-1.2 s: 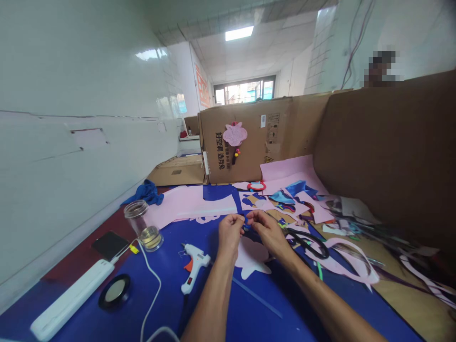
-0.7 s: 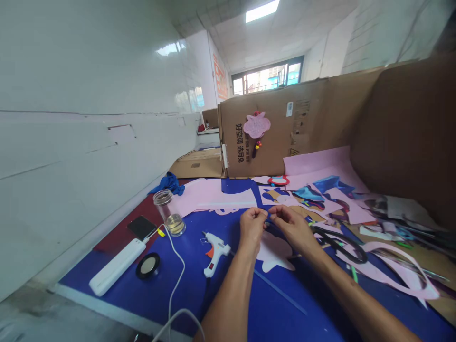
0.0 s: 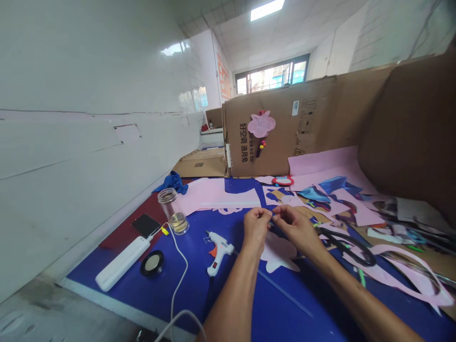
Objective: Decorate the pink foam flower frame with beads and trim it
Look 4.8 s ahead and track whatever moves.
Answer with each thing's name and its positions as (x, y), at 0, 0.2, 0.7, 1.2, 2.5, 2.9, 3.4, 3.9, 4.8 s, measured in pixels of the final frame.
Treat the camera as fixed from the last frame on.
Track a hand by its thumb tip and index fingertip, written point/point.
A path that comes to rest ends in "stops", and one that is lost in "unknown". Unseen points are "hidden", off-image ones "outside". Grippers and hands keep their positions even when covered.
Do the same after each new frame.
thin dark cord with small bead: (271, 220) (273, 219) (274, 215) (275, 214) (275, 216) (278, 216) stops
right hand: (273, 216)/(273, 214) (274, 215)/(274, 215) (277, 211)/(277, 210) (277, 210)/(276, 213) (277, 212)/(278, 218) (279, 212)/(280, 219) (280, 211)/(281, 218) (279, 206)/(283, 218) (278, 206)/(281, 214)

